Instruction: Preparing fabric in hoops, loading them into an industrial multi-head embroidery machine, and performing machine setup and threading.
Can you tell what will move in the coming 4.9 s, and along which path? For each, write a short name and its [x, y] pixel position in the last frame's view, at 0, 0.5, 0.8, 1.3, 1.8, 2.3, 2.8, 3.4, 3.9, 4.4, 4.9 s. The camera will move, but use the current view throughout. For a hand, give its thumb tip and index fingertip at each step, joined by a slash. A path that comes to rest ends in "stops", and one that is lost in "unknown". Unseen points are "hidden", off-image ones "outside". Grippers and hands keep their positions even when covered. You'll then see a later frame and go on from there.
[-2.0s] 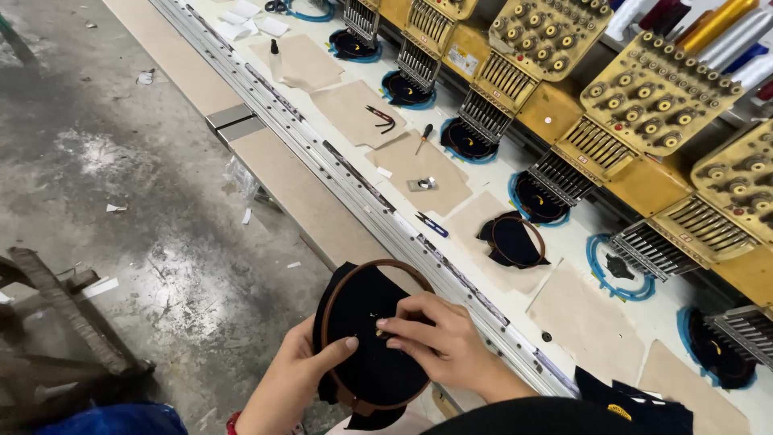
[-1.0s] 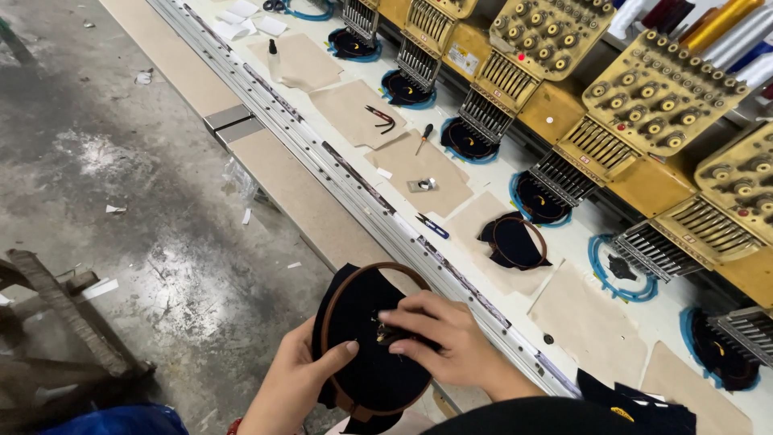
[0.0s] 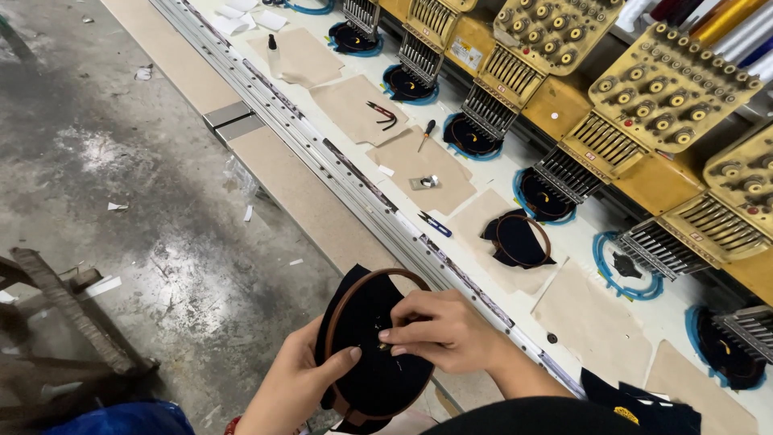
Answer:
brown embroidery hoop with dark navy fabric: [379, 344] [373, 339] [374, 341] [380, 335] [370, 327] [365, 317] [369, 318] [368, 315] [379, 331] [379, 336] [381, 345]
small dark thread snips: [408, 334] [403, 330] [410, 320] [455, 291] [408, 319] [407, 317] [406, 315] [411, 312] [412, 319] [414, 318] [420, 292]
left hand: [359, 341]/[371, 318] [353, 333]/[362, 309] [355, 338]/[365, 312] [353, 333]/[358, 306] [351, 335]/[353, 310] [347, 334]/[343, 303] [350, 334]/[346, 305] [349, 333]/[341, 299] [359, 345]/[356, 303] [356, 338]/[362, 304] [363, 351]/[366, 308]
right hand: [390, 349]/[379, 340] [393, 337]/[381, 317] [389, 342]/[377, 338] [432, 275]/[418, 265] [387, 332]/[374, 324] [419, 301]/[401, 293] [391, 321]/[373, 317] [388, 323]/[377, 313] [397, 333]/[377, 334] [394, 338]/[381, 337] [390, 296]/[405, 288]

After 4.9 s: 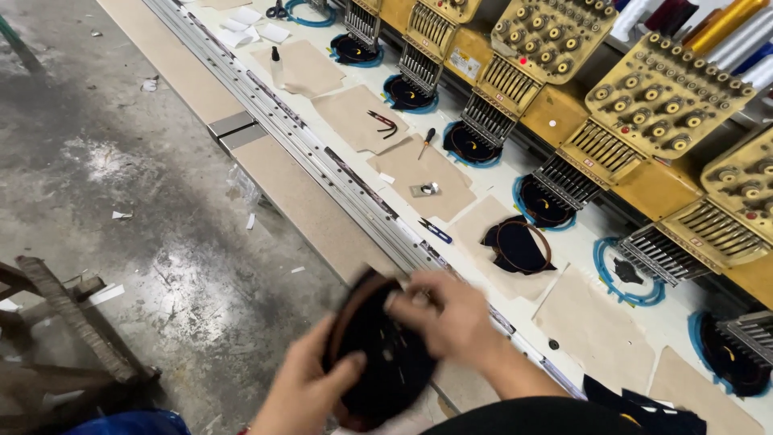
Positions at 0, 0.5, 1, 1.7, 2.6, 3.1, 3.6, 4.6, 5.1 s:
brown embroidery hoop with dark navy fabric: [382, 350] [378, 338] [375, 326] [371, 318] [369, 320] [374, 328] stops
small dark thread snips: [420, 298] [413, 320] hidden hidden [400, 327] [403, 336] [404, 334] [417, 325] [411, 321]
left hand: [364, 356]/[367, 314] [356, 337]/[357, 304] [348, 332]/[344, 297] [348, 331]/[345, 297] [349, 335]/[345, 303] [353, 341]/[348, 305] [355, 346]/[352, 313] [354, 341]/[350, 308] [353, 339]/[351, 310]
right hand: [391, 303]/[406, 294] [394, 337]/[379, 333] [418, 289]/[409, 277] [417, 288]/[408, 275] [387, 330]/[376, 312] [390, 339]/[384, 326] [394, 334]/[388, 329] [391, 343]/[380, 336] [390, 339]/[376, 330]

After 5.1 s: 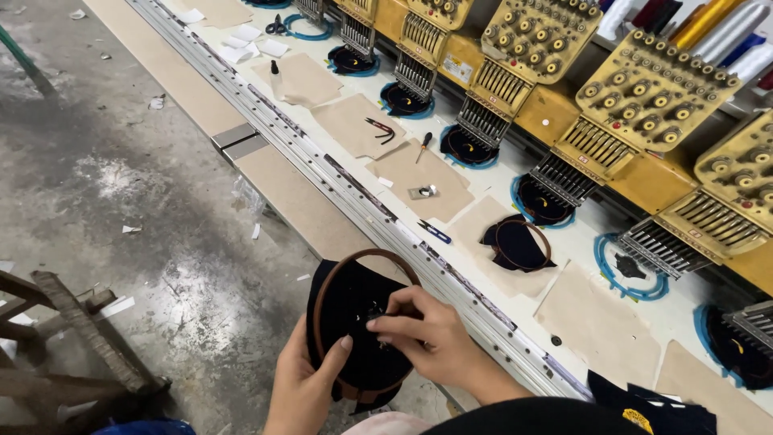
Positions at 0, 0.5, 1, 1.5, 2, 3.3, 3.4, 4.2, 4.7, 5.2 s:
brown embroidery hoop with dark navy fabric: [366, 325] [344, 287] [349, 292] [385, 269] [367, 278] [372, 286] [373, 281] [371, 290] stops
small dark thread snips: [402, 314] [430, 273] [443, 292] [441, 297] [404, 282] hidden hidden [386, 297] [393, 289] [392, 288]
left hand: [347, 333]/[346, 306] [312, 327]/[343, 301] [334, 314]/[365, 303] [340, 294]/[319, 261] [342, 301]/[348, 278] [349, 307]/[352, 287] [351, 302]/[353, 277] [352, 306]/[357, 287] stops
right hand: [383, 332]/[368, 323] [410, 280]/[413, 246] [426, 290]/[425, 280] [419, 282]/[418, 276] [407, 291]/[404, 262] [389, 276]/[374, 268] [379, 282]/[364, 275] [379, 300]/[364, 274] [380, 304]/[365, 294] [381, 304]/[365, 291]

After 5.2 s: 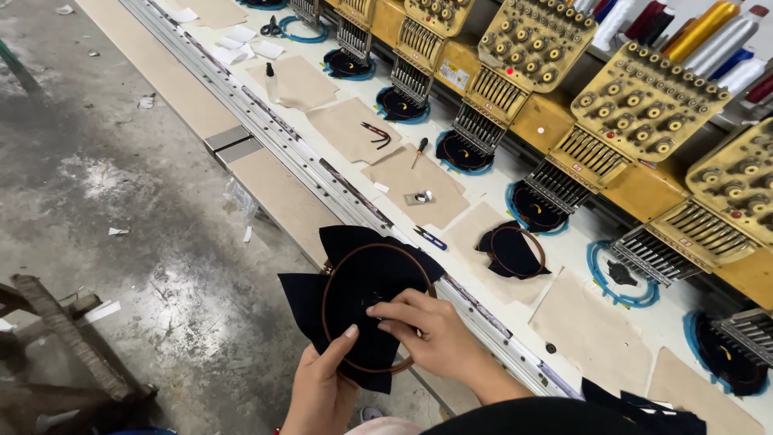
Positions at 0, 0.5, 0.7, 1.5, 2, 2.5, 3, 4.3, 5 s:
small dark thread snips: [395, 306] [393, 315] [393, 315] [407, 318] [407, 316] [398, 315] stops

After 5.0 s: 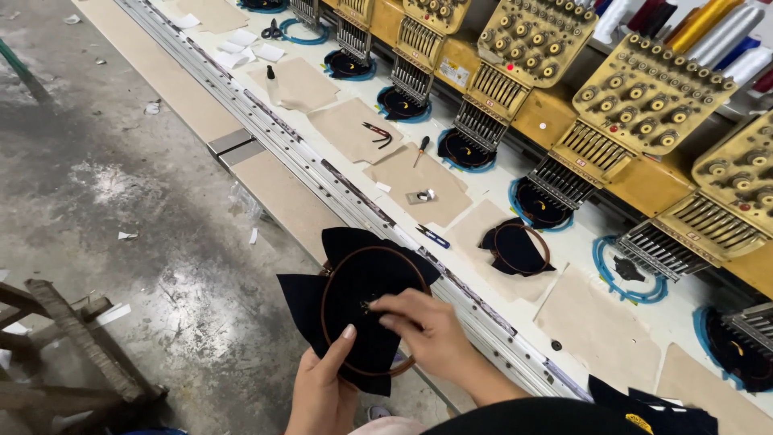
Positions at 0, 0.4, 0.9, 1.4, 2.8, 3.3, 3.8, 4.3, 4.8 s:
brown embroidery hoop with dark navy fabric: [374, 312] [374, 310] [377, 310] [377, 311] [367, 309] [367, 311] [363, 306] [350, 299] [364, 291]
small dark thread snips: [389, 309] [390, 305] [393, 306] [393, 305] [394, 313] [392, 314] [395, 318] [444, 275] [426, 300]
left hand: [350, 323]/[360, 308] [349, 323]/[361, 306] [351, 322]/[362, 305] [350, 322]/[361, 313] [346, 322]/[342, 350] [345, 326]/[322, 366] [337, 321]/[349, 324] [326, 330]/[363, 299] [339, 317]/[327, 279]
right hand: [384, 319]/[371, 307] [381, 323]/[364, 308] [381, 320]/[366, 308] [381, 321]/[366, 309] [370, 309]/[367, 308] [369, 308]/[367, 309] [372, 314]/[355, 300] [425, 269]/[421, 278] [399, 300]/[404, 275]

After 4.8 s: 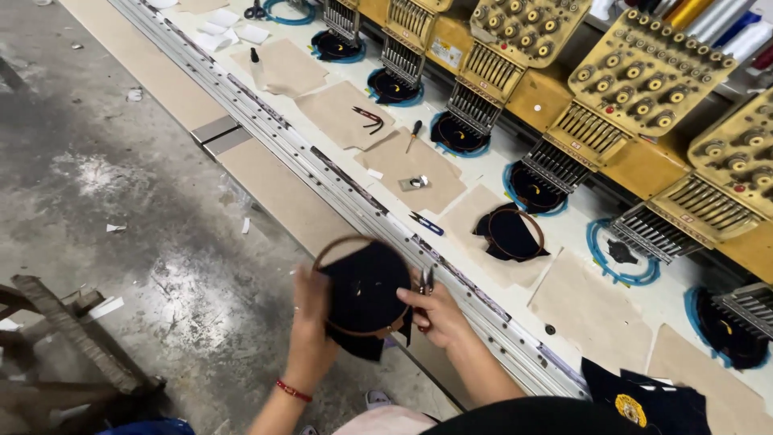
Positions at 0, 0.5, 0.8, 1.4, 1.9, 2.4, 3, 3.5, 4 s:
brown embroidery hoop with dark navy fabric: [361, 286] [349, 280] [363, 298] [368, 311] stops
small dark thread snips: [425, 294] [403, 304] [383, 314] [396, 305] [393, 299] [389, 304] [392, 306] [390, 315] [399, 308]
left hand: [336, 313]/[324, 277] [327, 313]/[331, 288] [332, 319]/[339, 296] [334, 319]/[341, 293] [337, 319]/[344, 297] [338, 321]/[348, 303] [341, 325]/[350, 305] stops
right hand: [397, 294]/[401, 268] [392, 293]/[419, 235] [385, 317]/[364, 292] [397, 304]/[379, 294] [395, 306]/[377, 294] [385, 316]/[365, 311] [387, 321]/[367, 315] [390, 317]/[370, 300] [392, 317]/[371, 317]

